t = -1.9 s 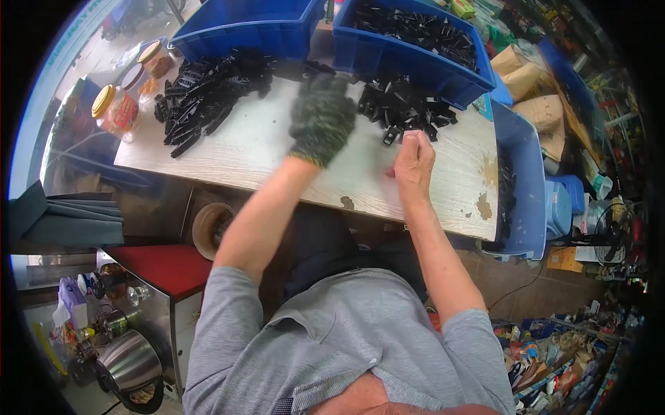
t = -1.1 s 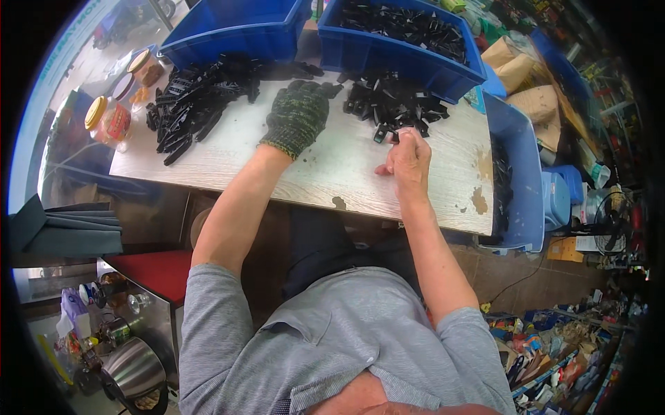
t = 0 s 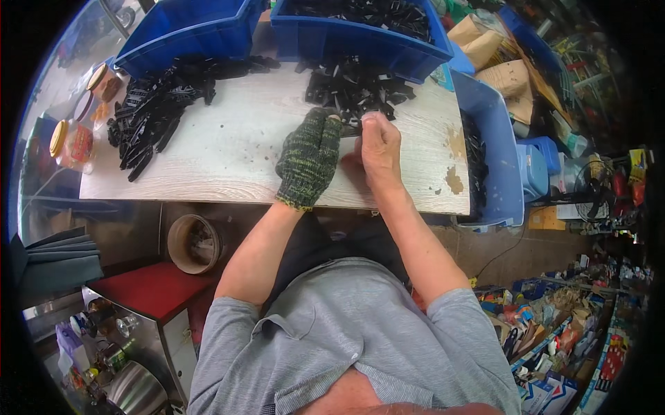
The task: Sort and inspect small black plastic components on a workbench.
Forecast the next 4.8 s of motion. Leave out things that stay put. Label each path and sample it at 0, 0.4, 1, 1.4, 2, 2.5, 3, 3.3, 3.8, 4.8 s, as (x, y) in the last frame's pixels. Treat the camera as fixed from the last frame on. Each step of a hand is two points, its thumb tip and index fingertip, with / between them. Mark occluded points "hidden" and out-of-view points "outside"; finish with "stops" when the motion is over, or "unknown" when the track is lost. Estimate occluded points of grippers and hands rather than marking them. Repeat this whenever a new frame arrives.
long black plastic piece: (348, 131) (361, 136) hidden hidden hidden hidden hidden hidden hidden hidden
long black plastic piece: hidden hidden hidden hidden hidden (255, 78) (267, 99) (317, 121) (361, 144) (420, 127)
small black plastic clip: hidden hidden hidden (376, 126) (381, 130) (378, 132) (374, 134) (379, 132) (373, 133) (428, 130)
long black plastic piece: hidden hidden hidden hidden hidden (244, 82) (237, 91) (233, 97) stops
left hand: (334, 125)/(334, 113) (348, 130)/(348, 119) (342, 117)/(343, 109) (373, 136)/(371, 109) (298, 69)/(287, 48) (270, 110)/(283, 93) (261, 104)/(263, 91) (306, 127)/(304, 125) (341, 143)/(346, 133) (242, 86)/(228, 80)
right hand: (369, 118)/(367, 137) (371, 120)/(367, 139) (472, 124)/(461, 131) (378, 123)/(371, 137) (394, 124)/(381, 143) (390, 125)/(378, 142) (387, 128)/(377, 144) (391, 128)/(378, 142) (384, 129)/(373, 145) (436, 123)/(424, 130)

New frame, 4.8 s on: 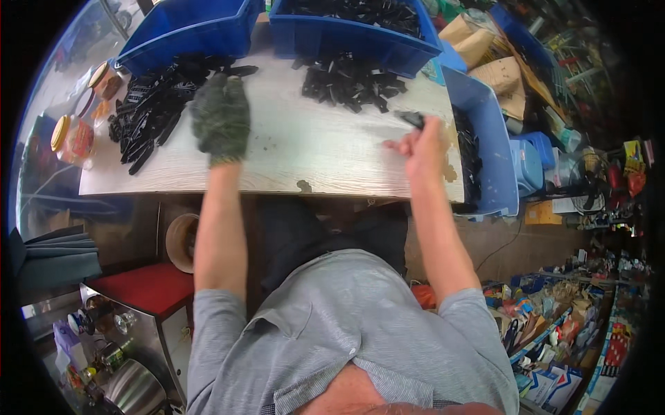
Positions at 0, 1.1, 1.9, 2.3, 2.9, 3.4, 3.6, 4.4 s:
long black plastic piece: (230, 92) (230, 92) (282, 104) (359, 137) (359, 129) (360, 135) (358, 132) (409, 113)
small black plastic clip: hidden (381, 108) (357, 127) (368, 124) (365, 125) (367, 126) (366, 125) (417, 117)
left hand: (239, 83)/(225, 78) (346, 128)/(338, 109) (283, 112)/(270, 97) (342, 139)/(344, 130) (344, 126)/(344, 114) (341, 130)/(341, 117) (337, 125)/(339, 115) (252, 72)/(252, 60)
right hand: (425, 113)/(414, 121) (380, 105)/(382, 114) (363, 116)/(358, 132) (380, 113)/(371, 128) (377, 119)/(370, 133) (378, 120)/(373, 136) (377, 121)/(372, 136) (425, 113)/(417, 121)

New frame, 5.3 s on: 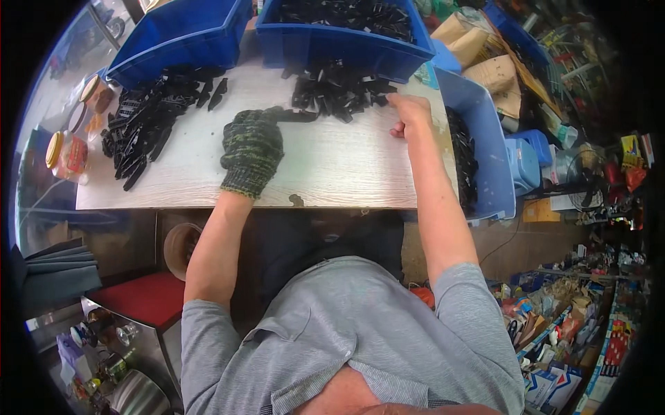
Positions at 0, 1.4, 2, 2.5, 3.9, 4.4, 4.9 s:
long black plastic piece: (295, 116) hidden (361, 143) (363, 139) hidden hidden hidden
small black plastic clip: (382, 100) (364, 133) (367, 134) (365, 135) hidden hidden hidden
long black plastic piece: (218, 93) (218, 93) (218, 93) (218, 93) (258, 95) (252, 106) (252, 106)
small black plastic clip: hidden hidden hidden hidden (368, 103) (354, 130) (336, 133)
left hand: (271, 127)/(275, 110) (287, 118)/(281, 112) (344, 149)/(346, 136) (357, 144)/(352, 122) (271, 107)/(268, 93) (345, 134)/(345, 116) (322, 120)/(320, 111)
right hand: (388, 95)/(390, 104) (375, 123)/(368, 141) (378, 124)/(368, 139) (374, 128)/(369, 144) (371, 97)/(373, 101) (356, 123)/(356, 134) (339, 123)/(336, 135)

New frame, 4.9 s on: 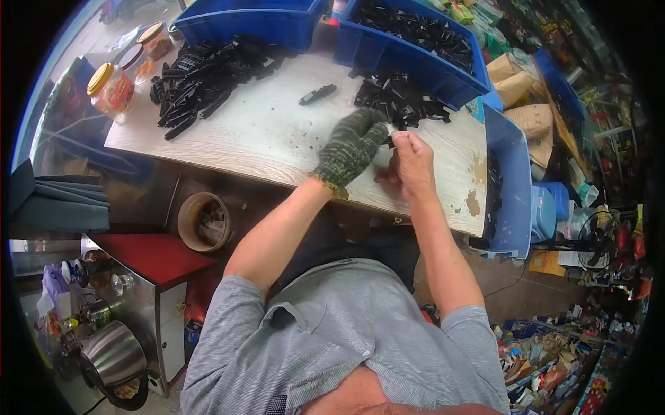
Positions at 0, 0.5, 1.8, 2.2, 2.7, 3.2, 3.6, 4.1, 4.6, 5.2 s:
long black plastic piece: (318, 94) (358, 122) (486, 152) hidden hidden hidden hidden hidden hidden hidden
small black plastic clip: (390, 140) (403, 137) (490, 156) hidden hidden hidden hidden hidden hidden hidden
long black plastic piece: hidden hidden (283, 64) (298, 76) (322, 98) (325, 102) (325, 102) (341, 108) (394, 150) (403, 146)
small black plastic clip: hidden hidden hidden (399, 127) (405, 127) (403, 142) (390, 141) (395, 141) (402, 140) (404, 142)
left hand: (379, 124)/(379, 116) (348, 126)/(346, 120) (280, 69)/(277, 65) (316, 93)/(312, 87) (353, 124)/(357, 103) (392, 144)/(395, 126) (384, 135)/(387, 126) (326, 105)/(326, 93) (377, 151)/(381, 138) (391, 147)/(391, 127)
right hand: (395, 131)/(388, 142) (414, 130)/(404, 146) (495, 148)/(485, 153) (413, 126)/(413, 133) (406, 131)/(406, 135) (406, 139)/(402, 148) (395, 133)/(389, 145) (405, 131)/(396, 146) (415, 134)/(401, 145) (411, 137)/(410, 157)

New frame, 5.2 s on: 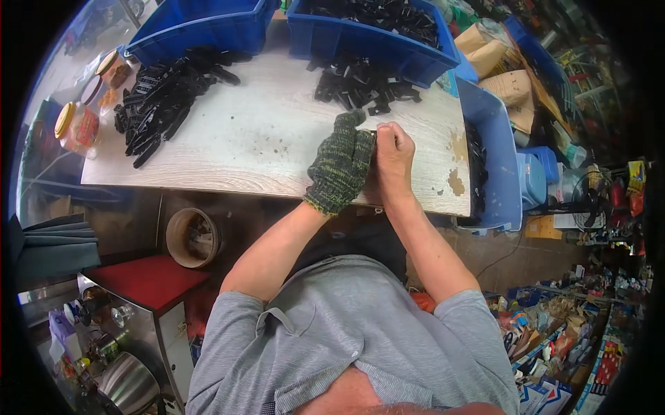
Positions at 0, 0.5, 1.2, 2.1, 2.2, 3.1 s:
small black plastic clip: (374, 131) (396, 131) hidden hidden hidden hidden
long black plastic piece: hidden hidden hidden (183, 119) (193, 118) (258, 123)
left hand: (360, 138)/(359, 117) (317, 85)/(313, 72) (363, 114)/(362, 90) (198, 129)/(183, 115) (203, 130)/(191, 113) (257, 128)/(254, 126)
right hand: (380, 124)/(383, 145) (404, 122)/(398, 136) (400, 116)/(388, 126) (373, 123)/(363, 141) (371, 123)/(363, 141) (376, 128)/(369, 142)

